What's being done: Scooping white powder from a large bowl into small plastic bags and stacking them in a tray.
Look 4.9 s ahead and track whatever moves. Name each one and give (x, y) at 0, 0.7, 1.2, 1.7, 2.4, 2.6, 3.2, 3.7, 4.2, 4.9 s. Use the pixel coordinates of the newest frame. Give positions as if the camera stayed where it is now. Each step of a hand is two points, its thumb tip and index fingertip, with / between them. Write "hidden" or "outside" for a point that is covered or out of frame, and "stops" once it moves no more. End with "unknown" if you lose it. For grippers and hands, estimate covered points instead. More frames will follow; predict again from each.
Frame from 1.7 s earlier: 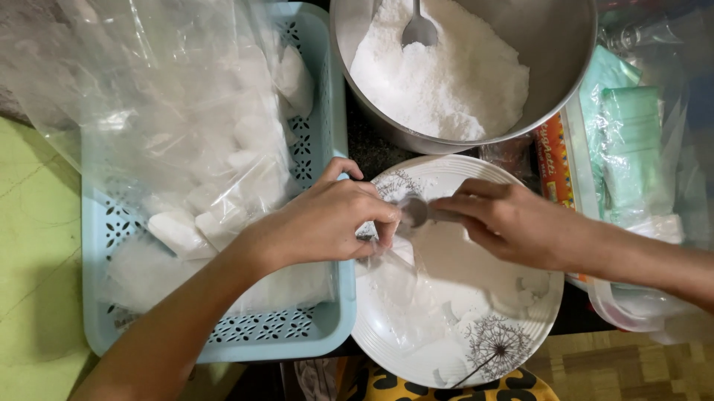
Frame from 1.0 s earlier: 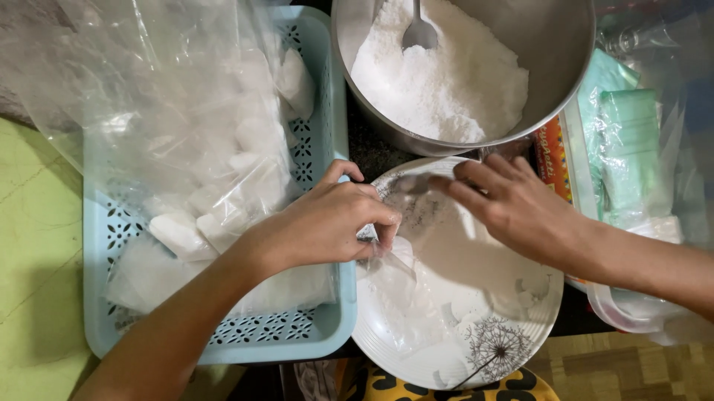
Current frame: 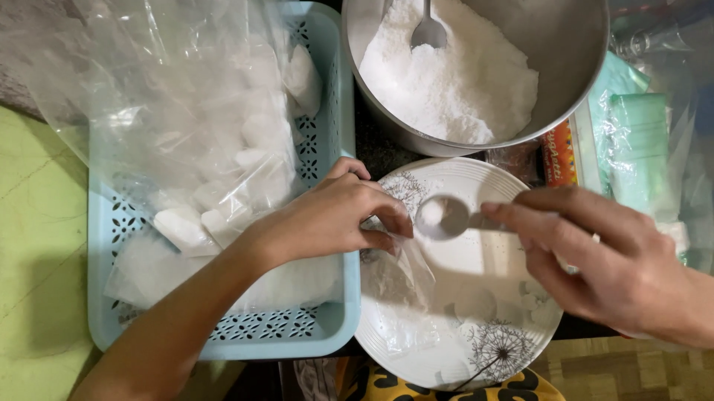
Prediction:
gray measuring spoon: (474, 221) (473, 257) (469, 265) (436, 286) (469, 235) (466, 234) (469, 269) (442, 272) (430, 257) (445, 76)
small clear plastic bag: (404, 285) (408, 290) (412, 293) (409, 285) (452, 258) (454, 261) (456, 254) (449, 257) (451, 257) (435, 249)
left hand: (401, 250)/(405, 241) (401, 258)/(407, 247) (401, 255)/(407, 245) (404, 249)/(407, 247) (414, 221)/(421, 206) (412, 226)/(424, 194) (419, 246)/(429, 193) (407, 220)/(423, 200) (415, 224)/(414, 206) (408, 220)/(405, 213)
right hand: (532, 227)/(500, 207) (509, 282)/(495, 259) (483, 284)/(474, 271) (458, 287)/(438, 265) (479, 222)/(481, 216) (477, 221)/(473, 217) (467, 253)/(465, 242) (462, 255)/(441, 246) (463, 228)/(414, 223) (468, 58)/(454, 69)

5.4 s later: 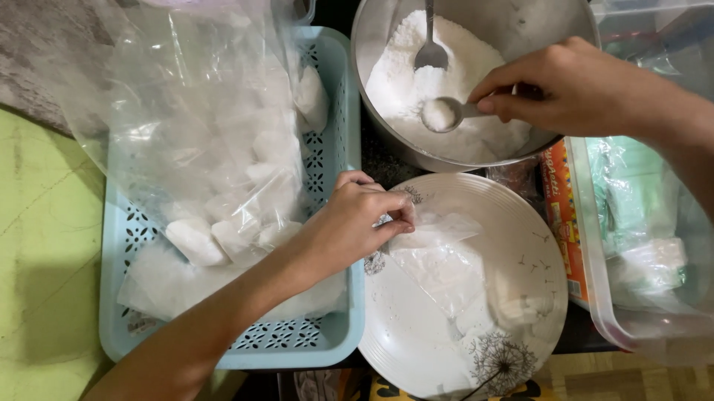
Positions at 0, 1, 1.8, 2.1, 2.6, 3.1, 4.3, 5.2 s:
gray measuring spoon: (469, 110) (499, 194) (481, 129) (444, 86) (462, 116) (505, 153) (477, 148) (469, 111)
right hand: (487, 108)/(473, 104) (512, 204)/(508, 178) (514, 133)/(506, 127) (486, 75)/(462, 73) (471, 117)/(468, 112) (530, 153)/(513, 139) (527, 155)/(505, 139) (496, 115)/(476, 106)

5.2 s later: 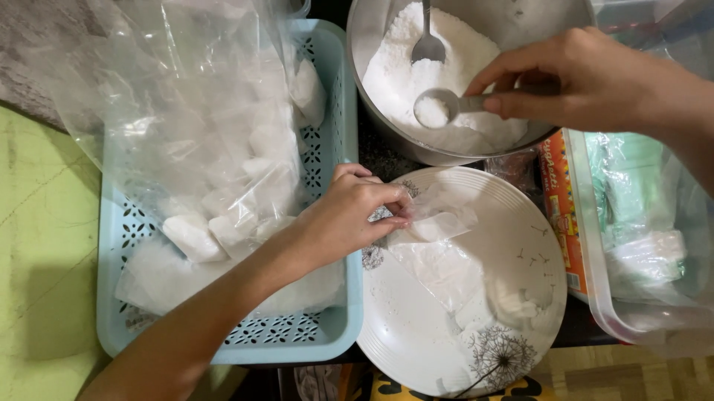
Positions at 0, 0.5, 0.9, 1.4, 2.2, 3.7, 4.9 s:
gray measuring spoon: (466, 105) (505, 184) (470, 199) (469, 91) (459, 100) stops
small clear plastic bag: (440, 251) (438, 251) (439, 249) (436, 245) (423, 258) (437, 240) (417, 236)
left hand: (408, 228)/(408, 213) (408, 229)/(412, 215) (412, 230)/(413, 216) (413, 220)/(418, 216) (417, 215)/(425, 220) (435, 237)/(418, 164) (405, 204)/(415, 179)
right hand: (493, 108)/(474, 100) (531, 192)/(503, 172) (510, 192)/(500, 190) (483, 77)/(480, 80) (448, 242)/(437, 203) (456, 226)/(457, 182) (445, 230)/(454, 219)

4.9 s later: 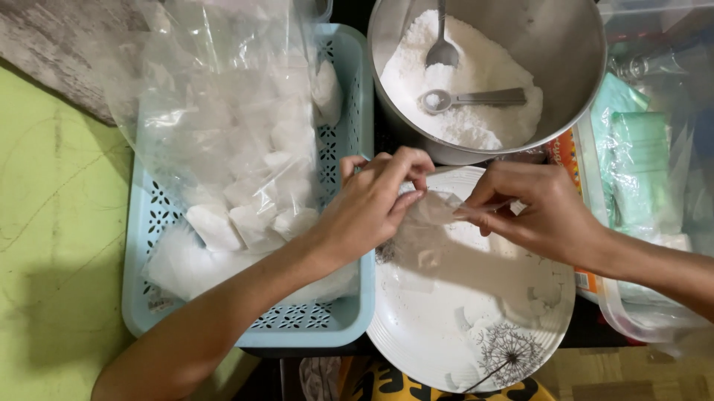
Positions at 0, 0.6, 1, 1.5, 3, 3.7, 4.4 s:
small clear plastic bag: (430, 228) (434, 246) (438, 224) (458, 202) (441, 229) stops
left hand: (418, 199)/(428, 173) (437, 217)/(436, 203) (446, 203)/(447, 205) (449, 234)/(454, 193) (431, 173)/(432, 172) (440, 202)/(438, 196) (438, 213)/(434, 201)
right hand: (457, 222)/(466, 212) (448, 220)/(463, 221) (448, 218)/(446, 197) (474, 208)/(456, 191) (447, 227)/(454, 234) (464, 213)/(485, 202) (471, 104)/(479, 87)

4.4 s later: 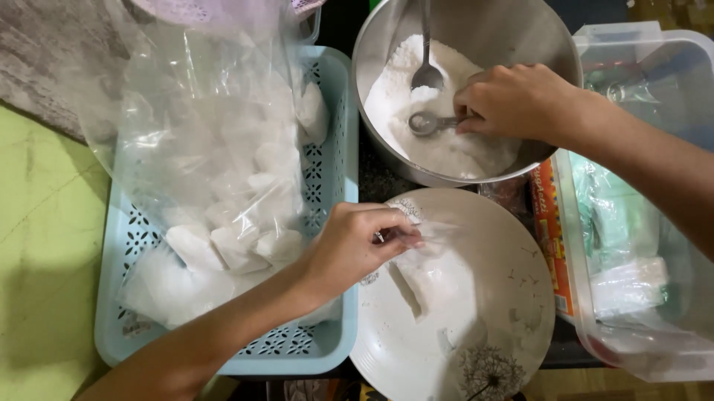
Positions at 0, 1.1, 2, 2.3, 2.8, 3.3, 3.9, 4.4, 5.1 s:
gray measuring spoon: (446, 121) (441, 126) (466, 126) (495, 159) (482, 203) (469, 135) (450, 139) (477, 138) (470, 204)
right hand: (457, 131)/(465, 113) (461, 105)/(444, 115) (483, 129)/(469, 123) (513, 172)/(486, 148) (510, 211)/(490, 190) (516, 146)/(498, 140) (467, 135)/(456, 135) (497, 145)/(479, 132) (504, 191)/(484, 195)

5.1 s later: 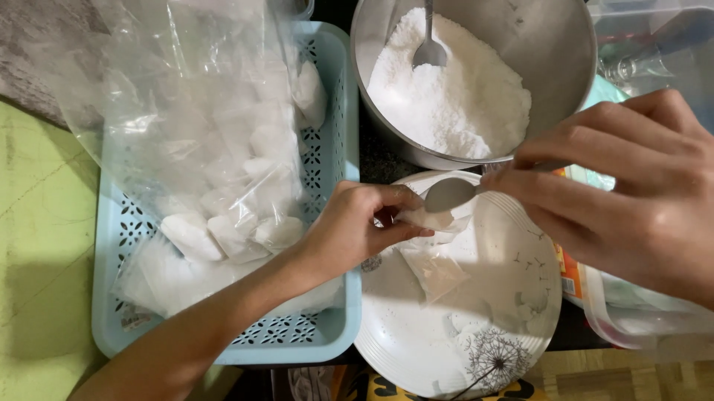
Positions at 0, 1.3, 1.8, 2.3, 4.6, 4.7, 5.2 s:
gray measuring spoon: (477, 186) (457, 123) stops
small clear plastic bag: (435, 251) (442, 251) (483, 190) (472, 189) hidden hidden hidden
left hand: (431, 239)/(425, 212) (450, 244)/(448, 218) (442, 226)/(453, 221) (441, 222)/(444, 199) (352, 155)/(379, 145) (388, 192)/(408, 193) (408, 248)/(397, 253)
right hand: (513, 172)/(491, 177) (474, 208)/(476, 199) (497, 204)/(503, 134) (495, 145)/(497, 142) (407, 91)/(412, 97) (420, 187)/(417, 179) (440, 243)/(442, 244)

